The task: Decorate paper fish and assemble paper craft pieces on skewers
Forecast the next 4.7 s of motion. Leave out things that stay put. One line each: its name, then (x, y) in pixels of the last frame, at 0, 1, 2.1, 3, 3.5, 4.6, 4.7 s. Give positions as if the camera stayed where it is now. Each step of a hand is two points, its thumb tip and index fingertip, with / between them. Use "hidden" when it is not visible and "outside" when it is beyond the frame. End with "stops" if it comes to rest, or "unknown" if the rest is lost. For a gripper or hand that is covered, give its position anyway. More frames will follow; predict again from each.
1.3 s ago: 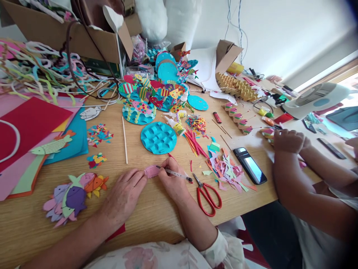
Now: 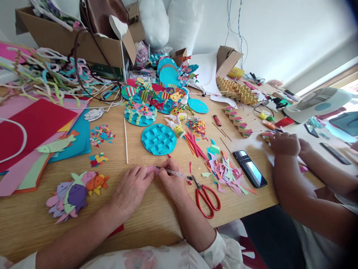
clear pen with black cap: (174, 173) (174, 173) (175, 173) (173, 179) (169, 182) stops
left hand: (145, 179)/(153, 172) (145, 179)/(154, 171) (145, 180)/(154, 171) (138, 181)/(153, 174) (137, 185)/(148, 176) stops
right hand: (163, 170)/(163, 170) (163, 170)/(163, 171) (163, 171)/(163, 172) (157, 173)/(158, 174) (154, 174)/(153, 175) stops

